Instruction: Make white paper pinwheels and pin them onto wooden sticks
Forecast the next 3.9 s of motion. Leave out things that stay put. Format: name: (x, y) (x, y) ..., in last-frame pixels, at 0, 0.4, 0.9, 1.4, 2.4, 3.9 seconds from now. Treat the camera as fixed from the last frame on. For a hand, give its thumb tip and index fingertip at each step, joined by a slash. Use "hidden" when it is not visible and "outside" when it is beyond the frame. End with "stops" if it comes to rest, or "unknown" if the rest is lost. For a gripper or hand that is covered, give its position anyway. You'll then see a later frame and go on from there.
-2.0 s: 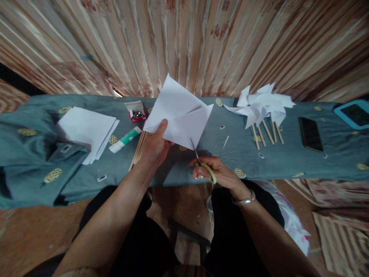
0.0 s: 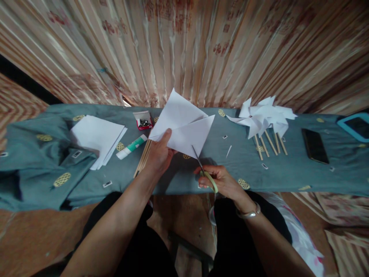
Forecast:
white paper square with diagonal cuts: (183, 127) (183, 127) (188, 131) (187, 131) (190, 134) (192, 136)
left hand: (171, 130)/(168, 120) (171, 130)/(169, 121) (177, 134)/(176, 127) (176, 133)/(175, 126) (179, 136)/(180, 131) (182, 138)/(183, 134)

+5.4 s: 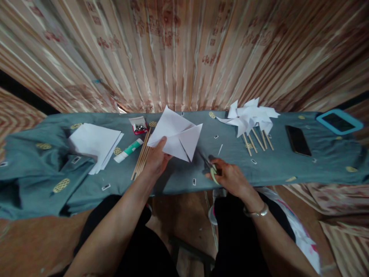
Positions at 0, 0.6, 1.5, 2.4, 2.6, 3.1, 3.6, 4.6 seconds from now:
white paper square with diagonal cuts: (175, 135) (192, 154) stops
green-handled scissors: (210, 167) (230, 157) (228, 162) stops
left hand: (168, 138)/(167, 133) (186, 163)/(188, 162) (184, 166)/(188, 158) (181, 164)/(181, 164) (178, 165)/(177, 165) (169, 167)/(169, 167) (191, 174)/(192, 160) (191, 176)/(191, 161)
right hand: (207, 174)/(210, 165) (228, 163)/(236, 157) (200, 150)/(200, 143) (196, 152)/(197, 146) (196, 152)/(197, 146) (196, 152)/(197, 146) (196, 152)/(197, 147) (209, 149)/(208, 144)

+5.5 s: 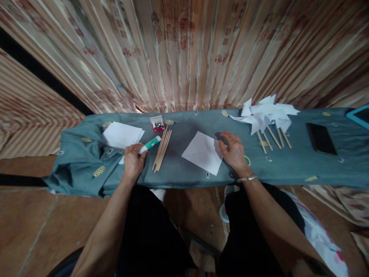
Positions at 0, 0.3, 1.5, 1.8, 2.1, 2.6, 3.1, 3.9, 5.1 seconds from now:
green and white glue stick: (152, 143) (187, 148) (219, 142) (214, 143) (212, 142) (209, 142) (208, 145) (211, 147) (211, 145)
white glue stick cap: (142, 150) (175, 156) (147, 151) stops
left hand: (146, 150)/(146, 146) (178, 156)/(178, 151) (188, 157)/(193, 153) (207, 172)/(211, 159) (209, 172)/(212, 158) stops
right hand: (220, 141)/(217, 135) (199, 152)/(197, 144) (214, 141)/(217, 143) (208, 145)/(212, 144) (204, 146)/(210, 146) (202, 145)/(208, 146) (202, 148)/(207, 148) (205, 151)/(208, 150) (205, 149)/(209, 147)

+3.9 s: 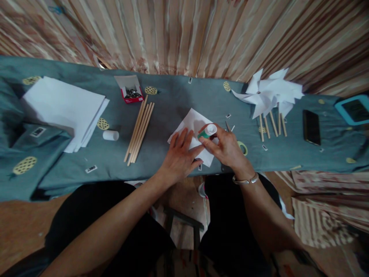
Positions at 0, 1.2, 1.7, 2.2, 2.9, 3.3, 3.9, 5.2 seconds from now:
green and white glue stick: (206, 132) (207, 129) (206, 128) (209, 127) (216, 121) (208, 124) (183, 135) (118, 121)
white glue stick cap: (111, 135) (111, 135) (111, 135) (111, 135) (112, 135) (113, 135) (160, 137) hidden
right hand: (200, 138)/(203, 136) (200, 134)/(204, 132) (199, 134)/(202, 132) (201, 133)/(203, 132) (228, 117)/(226, 121) (216, 120)/(214, 122) (193, 136)/(190, 130) (215, 140)/(210, 137)

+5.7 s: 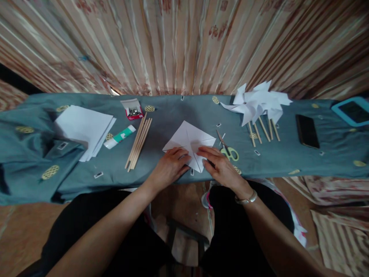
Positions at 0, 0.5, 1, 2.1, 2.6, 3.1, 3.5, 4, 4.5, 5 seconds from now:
left hand: (189, 167)/(191, 160) (189, 159)/(191, 159) (188, 158)/(190, 151) (188, 157)/(190, 156) (188, 157)/(190, 156) (188, 158)/(190, 157) (187, 158)/(189, 157) (180, 155)/(183, 153) (187, 166)/(186, 161) (180, 164)/(180, 166)
right hand: (204, 161)/(194, 155) (198, 165)/(195, 156) (194, 151)/(192, 152) (192, 149)/(192, 151) (192, 149)/(190, 146) (193, 152)/(185, 146) (191, 152)/(184, 148) (204, 140)/(201, 131) (202, 151)/(196, 144) (209, 161)/(198, 152)

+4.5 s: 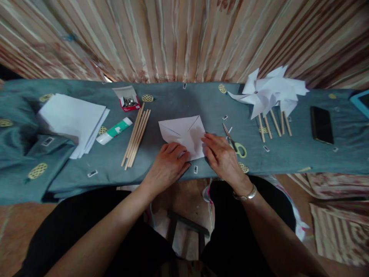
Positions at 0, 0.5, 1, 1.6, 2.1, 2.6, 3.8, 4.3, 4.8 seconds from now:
white paper square with diagonal cuts: (185, 136) (187, 139) (188, 141) (186, 141) (186, 141) (186, 141) (191, 141) (187, 143) (188, 141)
left hand: (189, 163)/(189, 158) (182, 162)/(182, 163) (184, 167)/(184, 167) (184, 166)/(190, 159) (183, 167)/(190, 161) (184, 167)/(190, 162) (186, 165)/(187, 164) (168, 148)/(174, 147) (192, 164)/(190, 165)
right hand: (206, 147)/(199, 139) (214, 158)/(202, 148) (196, 150)/(193, 150) (192, 147)/(189, 147) (192, 147)/(190, 147) (193, 148)/(184, 147) (207, 137)/(195, 126) (210, 147)/(201, 141) (215, 151)/(202, 145)

